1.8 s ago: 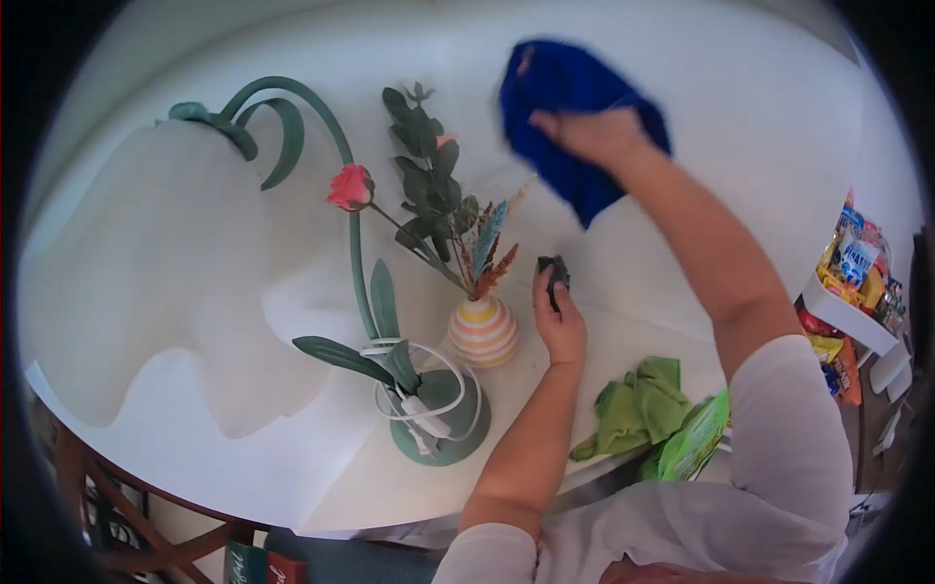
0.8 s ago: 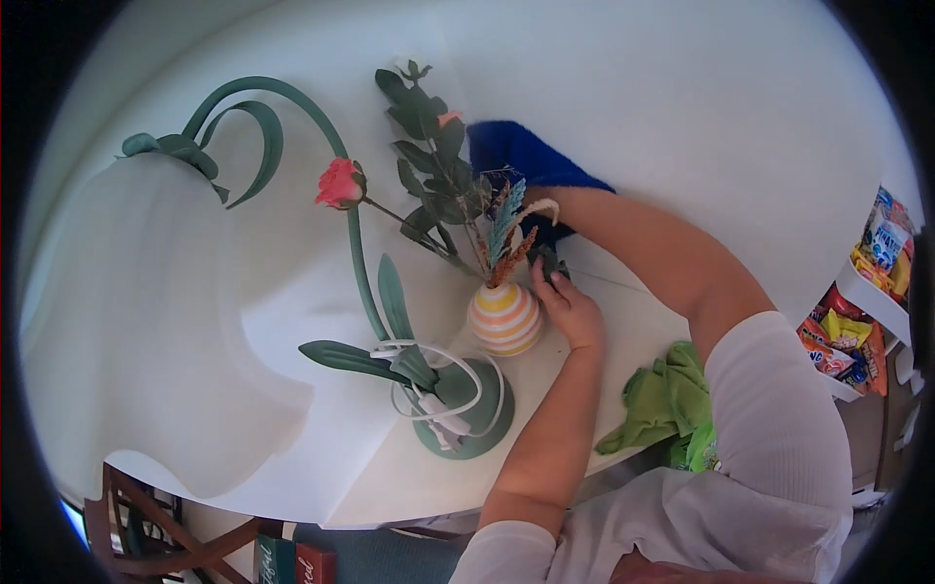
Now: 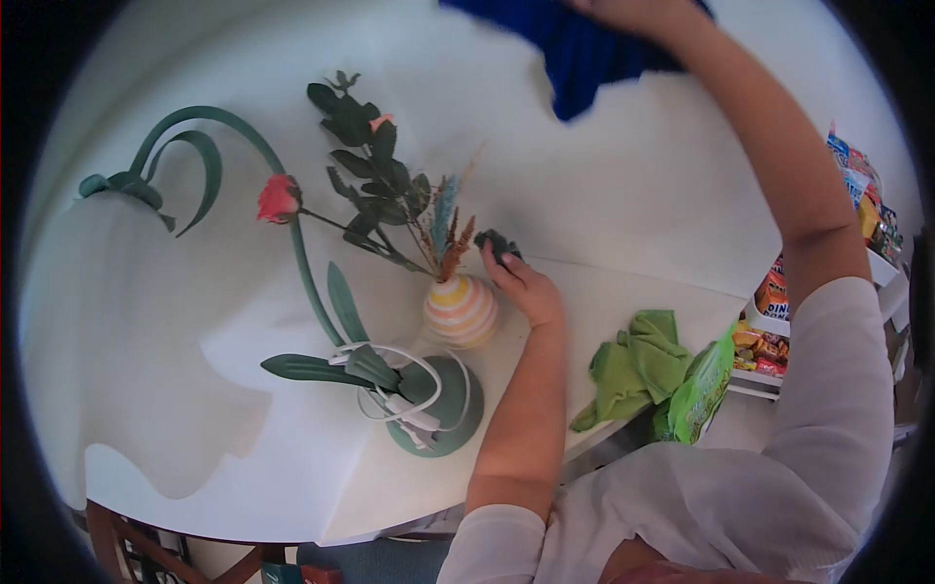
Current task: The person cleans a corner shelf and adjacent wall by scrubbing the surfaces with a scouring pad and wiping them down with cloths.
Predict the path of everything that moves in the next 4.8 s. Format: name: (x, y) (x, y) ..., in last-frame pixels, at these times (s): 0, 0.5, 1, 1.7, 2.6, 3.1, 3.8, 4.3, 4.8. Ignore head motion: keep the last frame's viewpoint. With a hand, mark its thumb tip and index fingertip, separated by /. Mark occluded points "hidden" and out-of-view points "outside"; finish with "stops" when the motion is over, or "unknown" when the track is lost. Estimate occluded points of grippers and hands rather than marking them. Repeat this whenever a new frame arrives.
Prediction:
blue cloth: (581, 41) (612, 250) (655, 117) (699, 298) (691, 295) (692, 295) (687, 299) stops
dark green scouring pad: (497, 245) (502, 244) (509, 247) (713, 229) (641, 162) (679, 115) (652, 71) (661, 68) outside
left hand: (504, 256)/(486, 243) (506, 256)/(487, 242) (509, 253)/(494, 246) (701, 245)/(713, 212) (662, 199)/(660, 158) (697, 157)/(700, 114) (658, 106)/(657, 59) (670, 104)/(671, 54) (649, 35)/outside
right hand: (556, 12)/outside (601, 252)/(587, 240) (637, 120)/(627, 73) (687, 308)/(687, 301) stops

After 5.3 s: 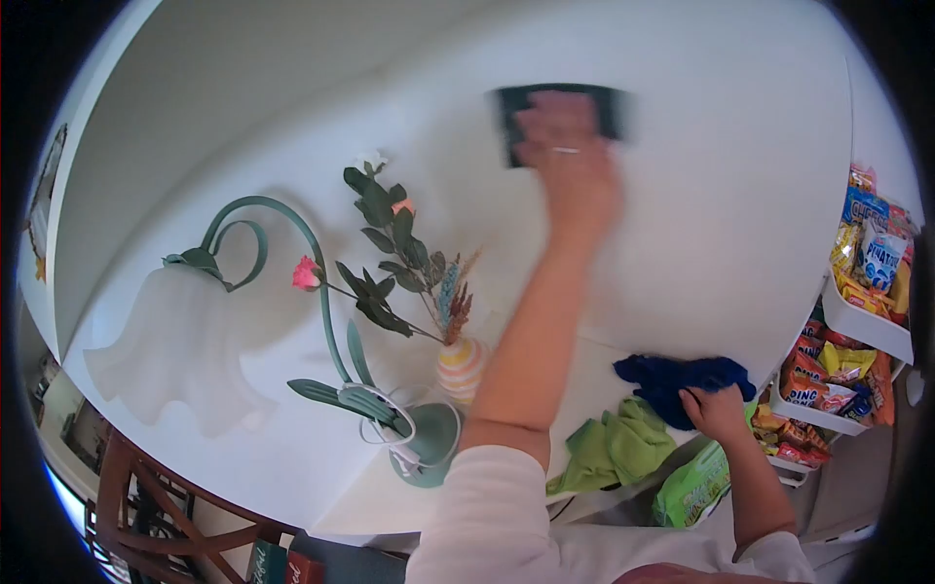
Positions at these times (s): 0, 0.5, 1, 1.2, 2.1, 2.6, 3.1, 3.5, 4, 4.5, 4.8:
blue cloth: (681, 384) (680, 383) (744, 311) (788, 209) (545, 112) (525, 268) (485, 201) (537, 300) (579, 112) (596, 130) (806, 244)
dark green scouring pad: (560, 121) (494, 208) (565, 327) (543, 370) (543, 374) (535, 370) (532, 367) (531, 366) (539, 369) (536, 378) (539, 380)
left hand: (593, 147)/(559, 107) (546, 213)/(510, 190) (552, 343)/(551, 319) (531, 382)/(530, 364) (529, 387)/(532, 366) (525, 389)/(527, 367) (522, 385)/(522, 362) (521, 384)/(522, 363) (530, 388)/(533, 362) (528, 391)/(531, 370) (530, 392)/(534, 369)
right hand: (682, 395)/(688, 392) (681, 392)/(688, 389) (743, 297)/(740, 255) (769, 144)/(754, 82) (505, 125)/(511, 86) (515, 270)/(519, 266) (460, 213)/(465, 194) (532, 318)/(536, 311) (535, 75)/(511, 28) (582, 125)/(613, 112) (784, 234)/(799, 192)

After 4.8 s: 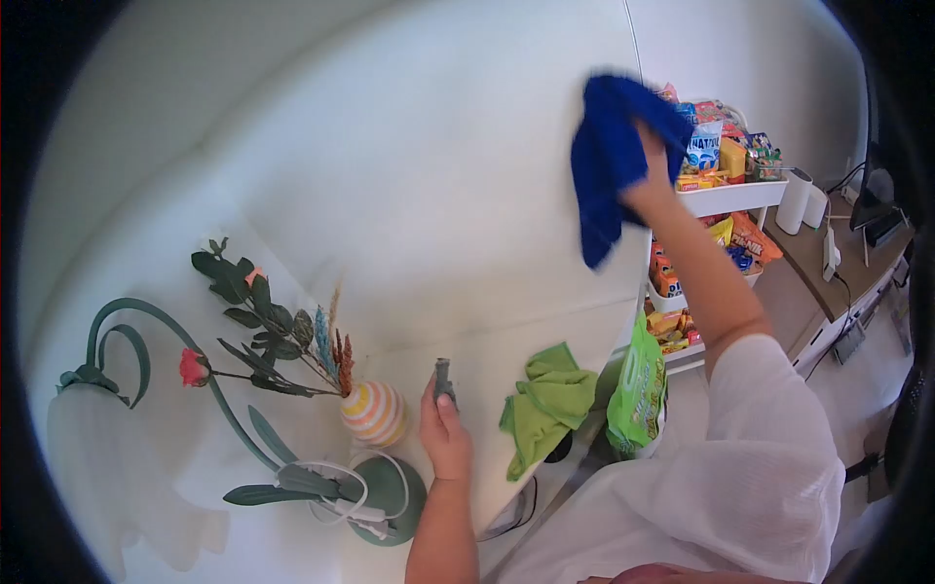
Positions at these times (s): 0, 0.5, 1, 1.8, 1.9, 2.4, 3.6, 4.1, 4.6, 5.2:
blue cloth: (621, 158) (553, 161) (465, 309) (592, 290) (586, 294) (575, 299) (457, 289) (399, 334) hidden hidden
dark green scouring pad: (444, 383) (434, 378) (439, 379) (516, 280) (482, 291) (429, 308) (444, 477) (452, 478) (445, 477) (394, 316)
left hand: (443, 396)/(434, 377) (433, 393)/(424, 376) (440, 395)/(429, 378) (512, 264)/(474, 282) (491, 259)/(455, 285) (438, 279)/(419, 302) (469, 506)/(453, 471) (498, 497)/(471, 472) (473, 490)/(455, 472) (393, 305)/(378, 318)
right hand: (599, 160)/(601, 122) (516, 154)/(494, 110) (470, 331)/(459, 334) (586, 321)/(584, 325) (584, 322)/(584, 325) (584, 321)/(586, 321) (438, 314)/(426, 294) (380, 351)/(363, 343) unknown

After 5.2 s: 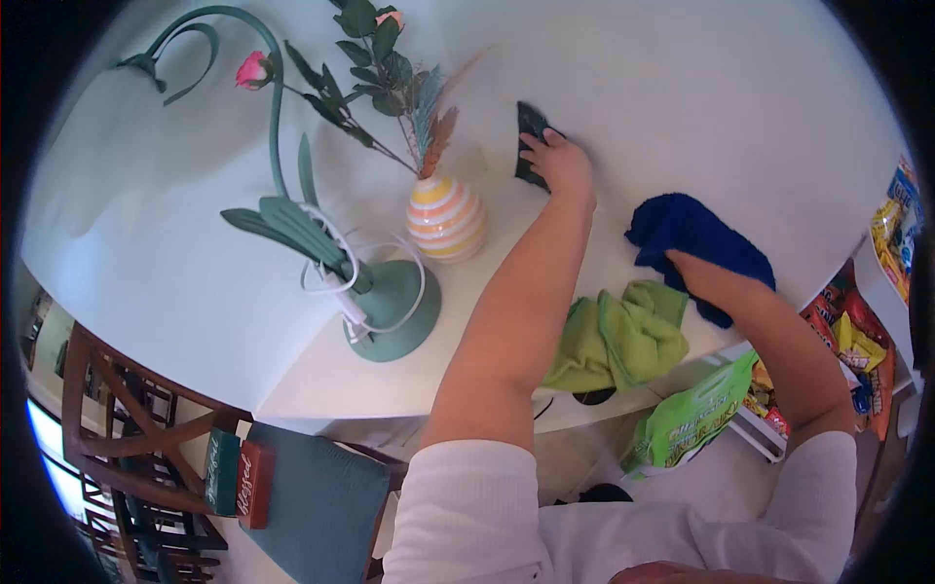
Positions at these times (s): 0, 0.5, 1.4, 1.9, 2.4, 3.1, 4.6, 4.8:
dark green scouring pad: (536, 145) (499, 142) (485, 137) (550, 141) (508, 156) (562, 164) (508, 132) (696, 173)
left hand: (540, 132)/(519, 138) (503, 136)/(496, 141) (497, 133)/(482, 136) (579, 128)/(545, 129) (529, 134)/(519, 152) (568, 138)/(542, 155) (525, 112)/(501, 115) (691, 193)/(692, 148)

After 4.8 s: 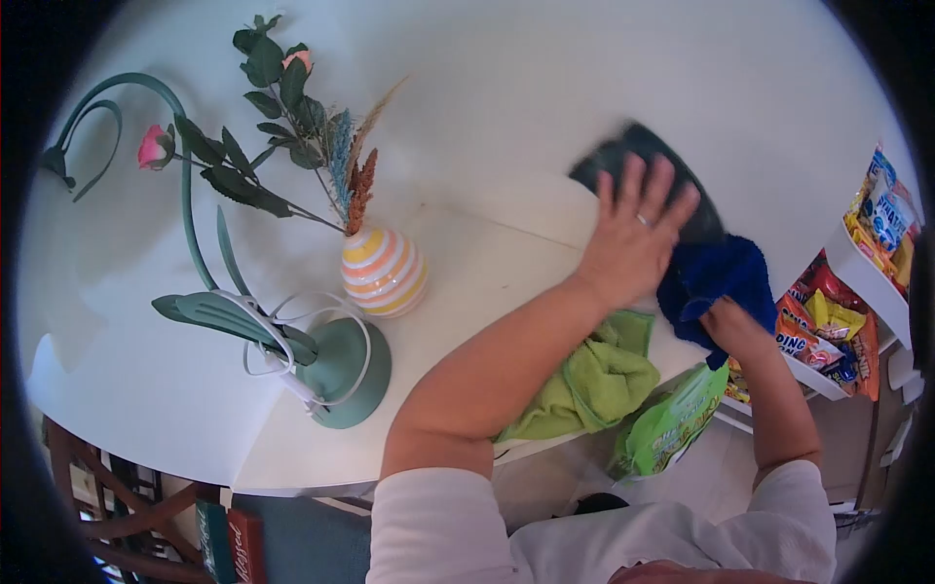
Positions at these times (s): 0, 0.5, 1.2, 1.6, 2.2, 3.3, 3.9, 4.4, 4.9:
blue cloth: (716, 289) (714, 292) (751, 292) (798, 131) (487, 199) (672, 264) (805, 144) (645, 242) (606, 225)
dark green scouring pad: (647, 185) (628, 171) (548, 181) (681, 198) (446, 349) (451, 377) stops
left hand: (644, 207)/(641, 158) (628, 214)/(643, 165) (572, 232)/(599, 211) (677, 266)/(698, 260) (468, 408)/(490, 377) (474, 398)/(481, 368) stops
right hand: (699, 311)/(690, 286) (703, 319)/(696, 294) (732, 305)/(734, 270) (770, 114)/(767, 29) (456, 202)/(450, 188) (670, 296)/(654, 287) (821, 104)/(807, 41) (653, 246)/(624, 214) unknown

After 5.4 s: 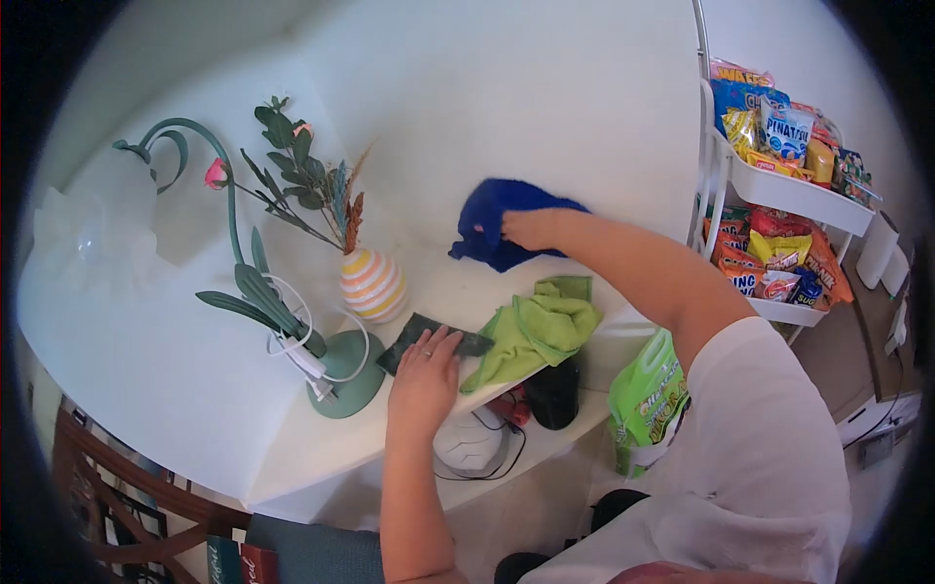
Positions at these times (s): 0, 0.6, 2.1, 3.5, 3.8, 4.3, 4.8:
blue cloth: (508, 222) (634, 70) (400, 241) (584, 253) (582, 256) (474, 298) (436, 409)
dark green scouring pad: (431, 343) (432, 346) (264, 439) (303, 452) stops
light green cloth: (538, 330) (538, 330) (538, 330) (538, 330) (536, 341) (443, 534) (460, 536)
left hand: (453, 360)/(454, 336) (454, 361)/(453, 335) (272, 453)/(262, 427) (530, 359)/(531, 307) (555, 363)/(566, 325) (431, 539)/(418, 526) (446, 543)/(433, 529)
right hand: (505, 235)/(481, 228) (610, 5)/outside (394, 260)/(390, 253) (577, 271)/(558, 261) (571, 268)/(554, 259) (443, 326)/(439, 301) (419, 350)/(399, 339)

